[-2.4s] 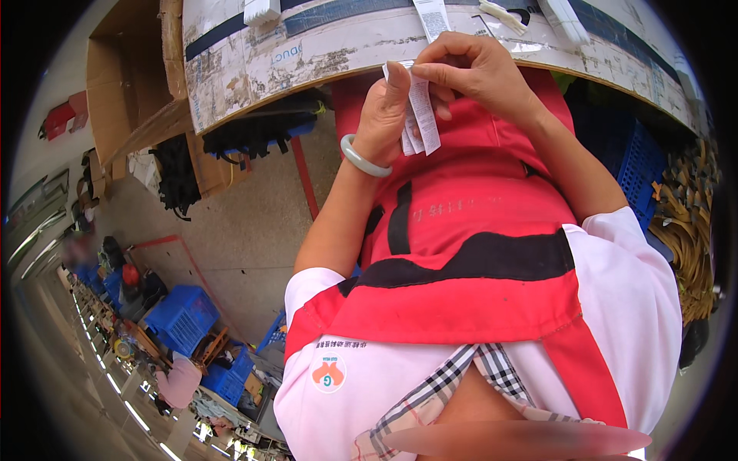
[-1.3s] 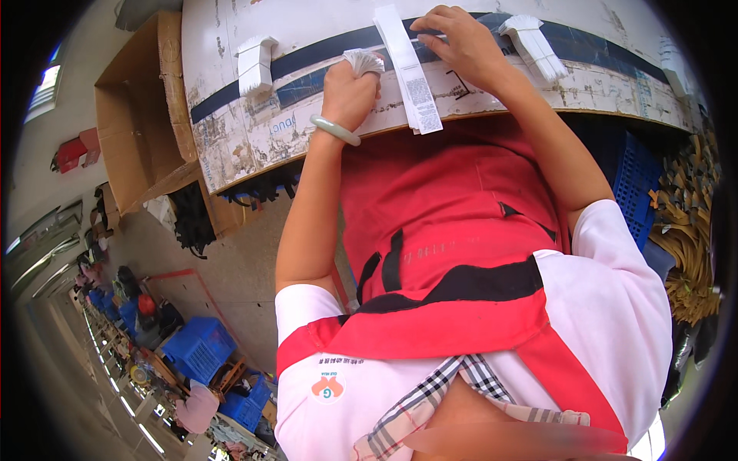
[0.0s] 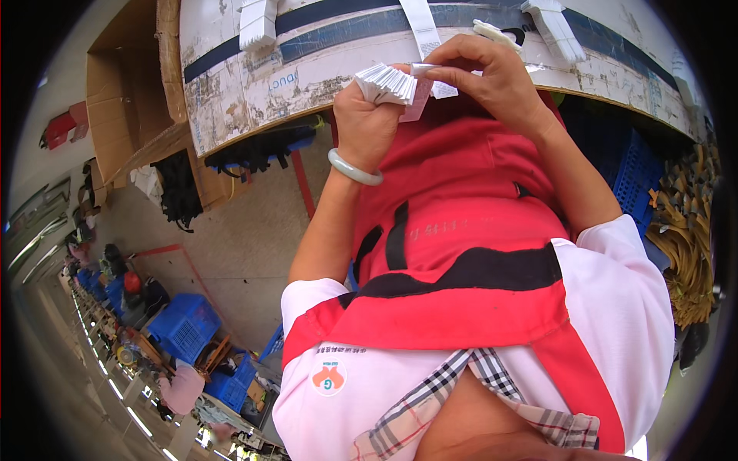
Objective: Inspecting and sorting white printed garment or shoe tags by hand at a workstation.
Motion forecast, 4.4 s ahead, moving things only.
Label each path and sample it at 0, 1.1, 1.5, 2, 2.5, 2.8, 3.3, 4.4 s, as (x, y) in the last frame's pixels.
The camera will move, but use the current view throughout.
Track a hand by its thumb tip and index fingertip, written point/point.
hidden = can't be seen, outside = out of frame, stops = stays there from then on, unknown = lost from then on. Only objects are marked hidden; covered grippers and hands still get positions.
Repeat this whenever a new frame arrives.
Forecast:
bundle of folded white tags: (386, 85) (392, 95) (396, 105) (404, 110) (423, 122) (411, 117) (385, 87) (391, 106)
white printed tag: (417, 95) (432, 122) (418, 135) (416, 152) hidden hidden hidden hidden
white printed tag: hidden hidden hidden hidden hidden (435, 57) (431, 79) (410, 143)
left hand: (403, 92)/(409, 75) (415, 96)/(417, 86) (406, 86)/(439, 105) (424, 104)/(434, 106) (448, 125)/(456, 132) (436, 119)/(442, 124) (402, 79)/(398, 65) (407, 99)/(424, 100)
right hand: (437, 72)/(431, 62) (436, 93)/(434, 91) (426, 94)/(422, 95) (431, 97)/(419, 86) (435, 111)/(438, 109) (435, 46)/(427, 33) (428, 67)/(419, 55) (444, 67)/(442, 61)

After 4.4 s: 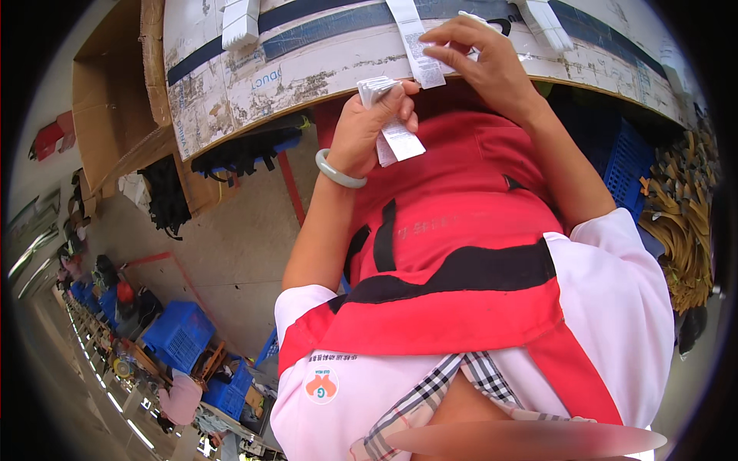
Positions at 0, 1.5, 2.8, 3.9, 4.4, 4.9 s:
bundle of folded white tags: (379, 97) (364, 85) (366, 77) (373, 91) (371, 85) (360, 84)
white printed tag: hidden hidden (398, 64) (397, 121) (385, 129) hidden
white printed tag: hidden hidden hidden hidden (422, 42) (405, 102)
left hand: (396, 89)/(414, 90) (388, 91)/(391, 71) (395, 71)/(389, 55) (380, 74)/(410, 85) (396, 84)/(402, 69) (391, 81)/(385, 67)
right hand: (433, 57)/(430, 50) (418, 71)/(412, 62) (412, 53)/(407, 43) (406, 81)/(404, 81) (423, 23)/(415, 13) (410, 68)/(405, 63)

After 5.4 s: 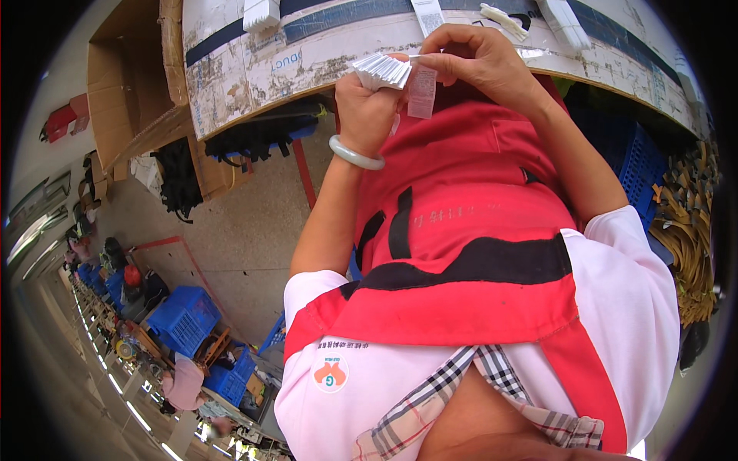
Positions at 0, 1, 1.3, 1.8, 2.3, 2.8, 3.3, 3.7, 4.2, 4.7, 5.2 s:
bundle of folded white tags: (382, 73) (398, 77) (382, 61) (378, 70) (387, 86) (396, 75) (383, 67) (383, 72) (396, 87) (397, 99) (395, 98)
white printed tag: hidden (437, 30) (416, 51) (415, 76) (418, 111) hidden hidden hidden hidden hidden hidden
white printed tag: hidden hidden hidden hidden hidden (437, 29) (418, 81) (419, 82) (411, 108) (415, 120) hidden
left hand: (408, 74)/(411, 64) (428, 77)/(433, 75) (400, 54)/(395, 36) (407, 67)/(405, 54) (401, 60)/(422, 71) (425, 78)/(427, 75) (402, 69)/(405, 49) (403, 74)/(407, 57) (368, 61)/(431, 75) (377, 71)/(436, 92) (420, 85)/(424, 91)
right hand: (427, 61)/(425, 60) (430, 6)/outside (429, 40)/(420, 30) (428, 58)/(425, 51) (424, 77)/(421, 80) (429, 6)/outside (432, 52)/(424, 41) (429, 60)/(425, 54) (421, 70)/(415, 70) (420, 82)/(417, 76) (414, 116)/(394, 78)

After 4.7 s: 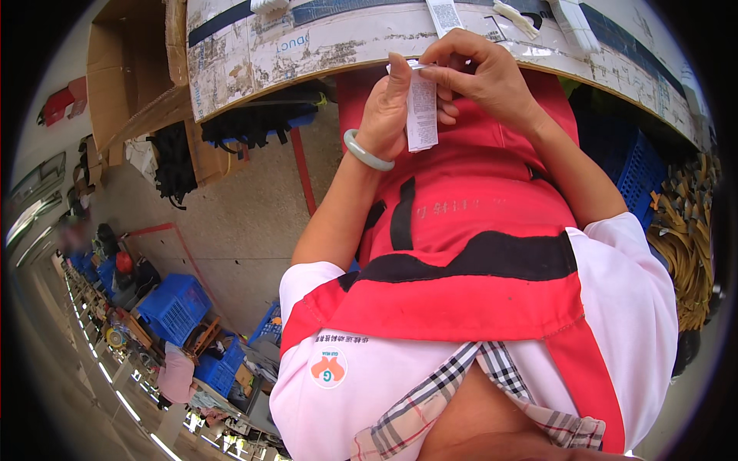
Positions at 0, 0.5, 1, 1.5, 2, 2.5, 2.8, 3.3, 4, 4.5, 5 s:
bundle of folded white tags: (406, 85) (403, 85) (421, 99) (420, 100) (403, 79) (397, 41) (399, 46) (429, 55) (389, 69) (395, 64) (396, 52)
stack of long white printed tags: (443, 14) (443, 14) (443, 14) (443, 14) (443, 14) outside (441, 9) stops
left hand: (388, 56)/(445, 82) (430, 74)/(433, 80) (455, 105)/(458, 113) (443, 89)/(445, 101) (431, 77)/(437, 81) (427, 46)/(429, 42) (420, 55)/(429, 44) (429, 62)/(435, 50) (411, 77)/(419, 65) (422, 70)/(427, 62) (418, 60)/(425, 48)
right hand: (430, 70)/(428, 64) (422, 104)/(405, 65) (437, 91)/(431, 85) (448, 89)/(443, 77) (455, 6)/outside outside outside (486, 52)/(474, 43) (508, 9)/(508, 2) (450, 9)/(451, 0) (452, 10)/(449, 0)

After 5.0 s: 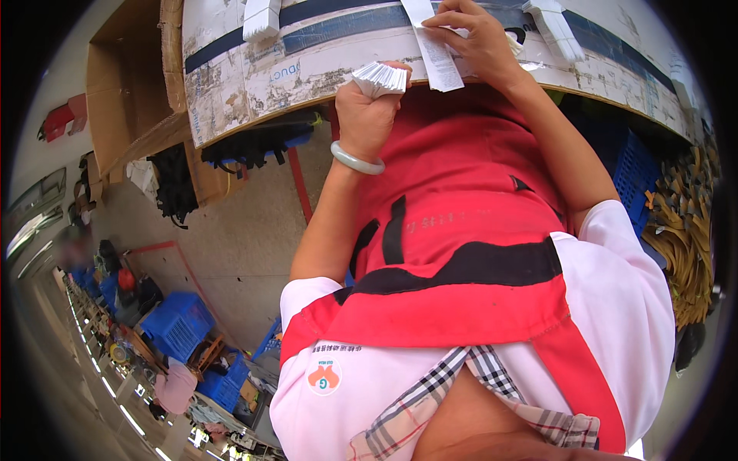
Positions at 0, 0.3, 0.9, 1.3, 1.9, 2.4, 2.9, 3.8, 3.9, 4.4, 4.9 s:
bundle of folded white tags: (381, 80) (379, 82) (377, 90) (385, 92) (371, 84) (373, 89) (383, 97) (372, 85) (373, 88) stops
white printed tag: (436, 51) (415, 75) (416, 103) (403, 125) hidden hidden hidden hidden hidden hidden hidden
white printed tag: hidden hidden hidden hidden (407, 71) (412, 99) (410, 123) hidden hidden hidden hidden
white printed tag: hidden hidden hidden hidden hidden hidden hidden (413, 99) (413, 101) (413, 106) (423, 124)
left hand: (402, 86)/(408, 74) (399, 86)/(402, 62) (406, 91)/(403, 78) (409, 89)/(421, 92) (401, 75)/(393, 63) (399, 89)/(400, 77) (389, 79)/(417, 86) (401, 84)/(398, 71) (401, 87)/(400, 74) (406, 86)/(403, 76) (405, 87)/(409, 83)
right hand: (433, 32)/(430, 23) (427, 69)/(417, 56) (422, 80)/(422, 77) (415, 86)/(410, 88) (421, 63)/(414, 54) (423, 76)/(415, 69) (413, 87)/(409, 84) (423, 66)/(416, 59) (422, 75)/(415, 63) (424, 80)/(420, 74) (428, 98)/(428, 99)

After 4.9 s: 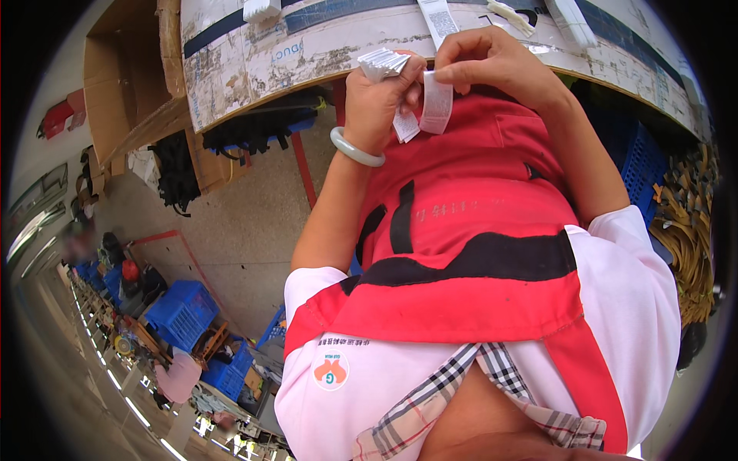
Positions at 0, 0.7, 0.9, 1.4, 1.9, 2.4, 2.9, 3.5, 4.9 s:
bundle of folded white tags: (384, 67) (402, 69) (385, 68) (383, 63) (383, 64) (398, 72) (389, 59) (385, 66) (400, 76)
white printed tag: hidden (448, 28) (451, 37) (429, 78) (423, 111) (415, 118) hidden hidden hidden
white printed tag: hidden hidden hidden hidden hidden hidden (428, 55) (426, 75) (417, 123)
left hand: (417, 63)/(421, 59) (429, 69)/(434, 67) (427, 69)/(424, 61) (415, 62)/(412, 49) (406, 54)/(423, 64) (428, 68)/(434, 67) (422, 56)/(415, 41) (417, 66)/(415, 54) (433, 80)/(433, 76)
right hand: (441, 74)/(441, 76) (437, 6)/outside (438, 15)/(437, 8) (435, 49)/(431, 43) (435, 81)/(433, 86) (432, 8)/outside (437, 45)/(427, 38) (435, 56)/(429, 48) (436, 71)/(426, 59)

